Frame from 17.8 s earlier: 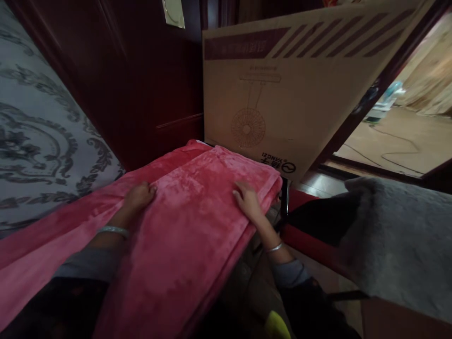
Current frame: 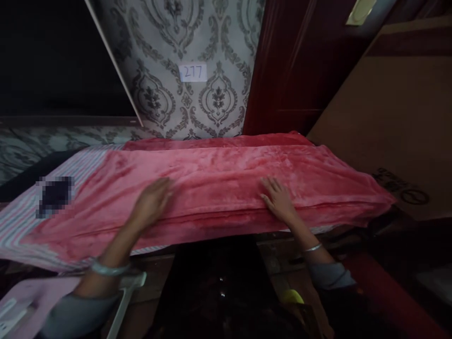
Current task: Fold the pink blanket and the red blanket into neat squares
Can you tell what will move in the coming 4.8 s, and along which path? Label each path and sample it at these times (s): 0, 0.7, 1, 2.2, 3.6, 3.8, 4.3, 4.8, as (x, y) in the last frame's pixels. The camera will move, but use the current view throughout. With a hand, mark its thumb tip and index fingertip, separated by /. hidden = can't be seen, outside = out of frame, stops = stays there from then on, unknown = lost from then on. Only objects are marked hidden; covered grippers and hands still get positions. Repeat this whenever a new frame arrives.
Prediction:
pink fleece blanket: (212, 190) (212, 190) (210, 185) (220, 189) (190, 192) (186, 189) (174, 195) (162, 196)
left hand: (169, 192)/(173, 185) (197, 211)/(199, 198) (211, 211)/(216, 200) (225, 218)/(227, 208) (163, 216)/(165, 200) (166, 218)/(166, 202) (139, 215)/(138, 197) (127, 218)/(125, 200)
right hand: (261, 193)/(259, 180) (258, 199)/(255, 189) (235, 205)/(228, 204) (222, 149)/(221, 152) (169, 154)/(168, 152) (161, 163)/(156, 157) (151, 158)/(152, 160) (131, 159)/(136, 162)

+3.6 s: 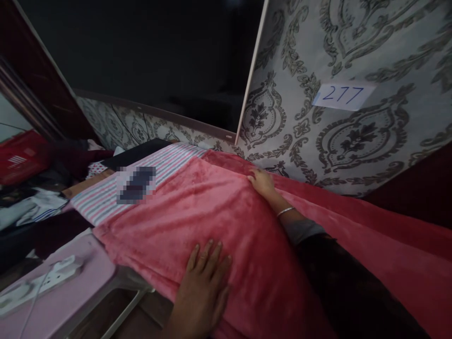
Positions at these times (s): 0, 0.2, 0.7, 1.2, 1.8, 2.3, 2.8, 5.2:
pink fleece blanket: (265, 259) (263, 253) (239, 242) (225, 236) (216, 229) (215, 226) (219, 239) (219, 239)
left hand: (221, 281)/(232, 258) (222, 284)/(232, 261) (195, 257)/(204, 233) (183, 257)/(191, 232) (173, 244)/(174, 219) (174, 245)/(172, 218) (174, 240)/(171, 218) unknown
right hand: (248, 178)/(246, 173) (235, 185)/(232, 175) (227, 172)/(225, 175) (208, 166)/(210, 170) (200, 163)/(202, 163) (199, 161)/(201, 161) (180, 182)/(183, 171) outside

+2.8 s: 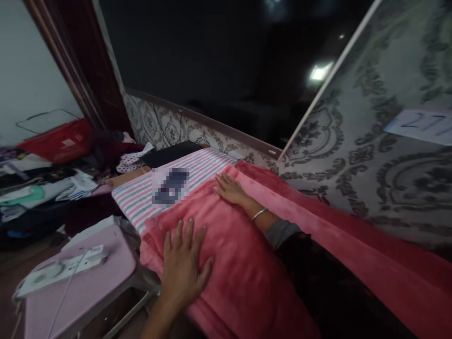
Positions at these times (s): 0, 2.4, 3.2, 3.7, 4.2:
pink fleece blanket: (258, 264) (258, 264) outside (378, 325) (373, 315)

